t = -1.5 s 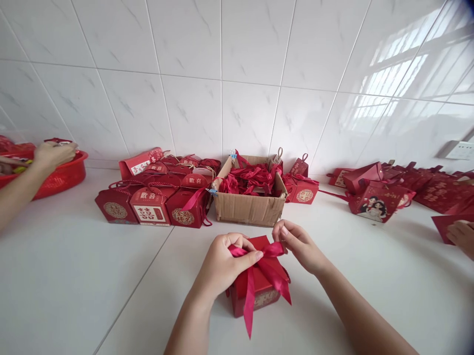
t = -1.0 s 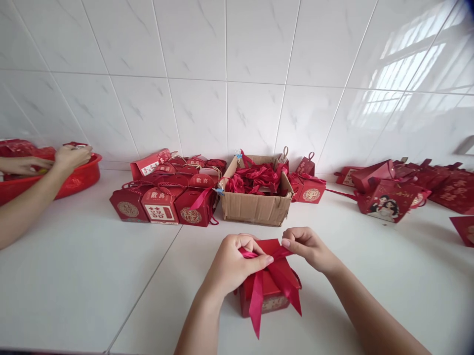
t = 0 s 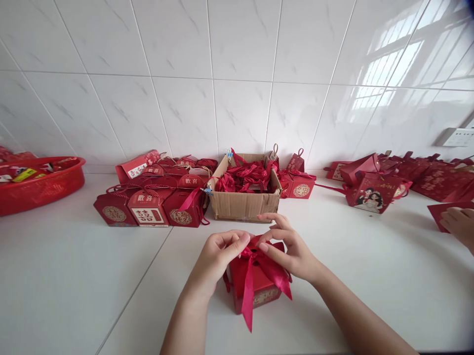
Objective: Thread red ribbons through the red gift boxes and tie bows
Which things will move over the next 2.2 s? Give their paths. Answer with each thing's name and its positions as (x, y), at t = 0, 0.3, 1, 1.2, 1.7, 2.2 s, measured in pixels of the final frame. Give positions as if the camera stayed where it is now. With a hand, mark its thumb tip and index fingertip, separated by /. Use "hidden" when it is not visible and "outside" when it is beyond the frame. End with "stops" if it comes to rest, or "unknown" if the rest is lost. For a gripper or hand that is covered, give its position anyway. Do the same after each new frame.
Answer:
red gift box with gold emblem: (257, 281) (256, 281) (255, 284) (256, 286) (283, 266) (293, 199)
red satin ribbon bow: (253, 256) (252, 257) (251, 259) (253, 260) (279, 249) (298, 183)
left hand: (250, 235)/(248, 256) (246, 235)/(247, 255) (246, 237)/(253, 239) (242, 238)/(250, 242) (237, 231)/(237, 216) (230, 231)/(227, 217)
right hand: (260, 249)/(258, 251) (256, 258)/(256, 259) (253, 261)/(257, 264) (254, 263)/(259, 266) (280, 243)/(280, 249) (324, 202)/(324, 202)

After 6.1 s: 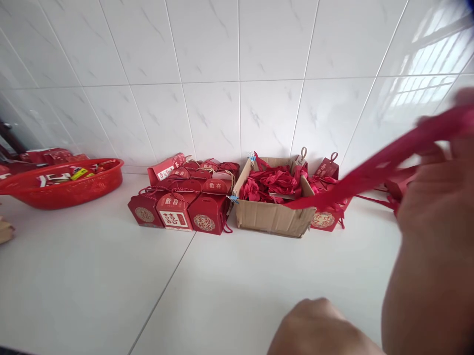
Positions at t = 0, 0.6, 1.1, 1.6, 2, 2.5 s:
long red satin ribbon: hidden (344, 285) (326, 280) (359, 281) (350, 212) (332, 196)

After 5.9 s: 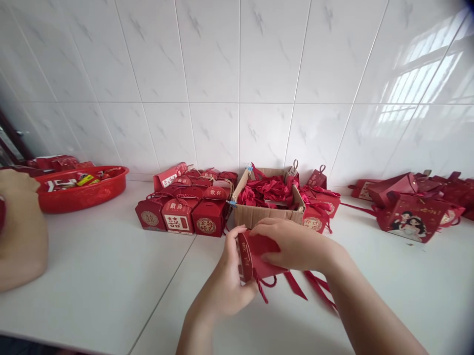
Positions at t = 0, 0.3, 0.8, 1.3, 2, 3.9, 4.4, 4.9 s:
red gift box with cord handles: (261, 256) (258, 250) (261, 251) (266, 242) hidden (254, 223) hidden hidden
left hand: (255, 278)/(248, 228) (240, 260)/(242, 229) (252, 246)/(259, 231) (257, 246)/(255, 251) unknown
right hand: (270, 253)/(254, 245) (268, 256)/(260, 237) (271, 226)/(266, 233) (287, 206)/(277, 210) unknown

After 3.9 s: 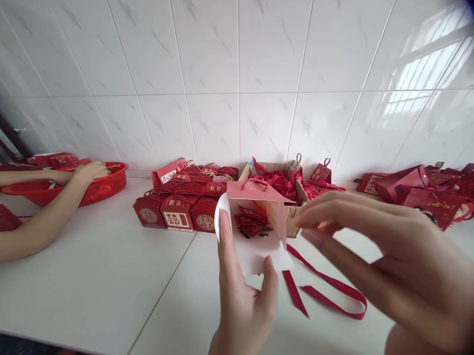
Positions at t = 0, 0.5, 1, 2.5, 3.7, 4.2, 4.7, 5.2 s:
red gift box with cord handles: (255, 223) hidden hidden (269, 250) (267, 272) stops
red and white wrapped candy: hidden hidden hidden (274, 235) (233, 231) (251, 246) (264, 226) (269, 232)
right hand: (314, 235)/(300, 241) (268, 286)/(234, 248) (255, 250)/(233, 221) (277, 215)/(275, 206) (270, 257)/(237, 264) (248, 245)/(241, 233) (266, 214)/(265, 206) (265, 225)/(254, 205)

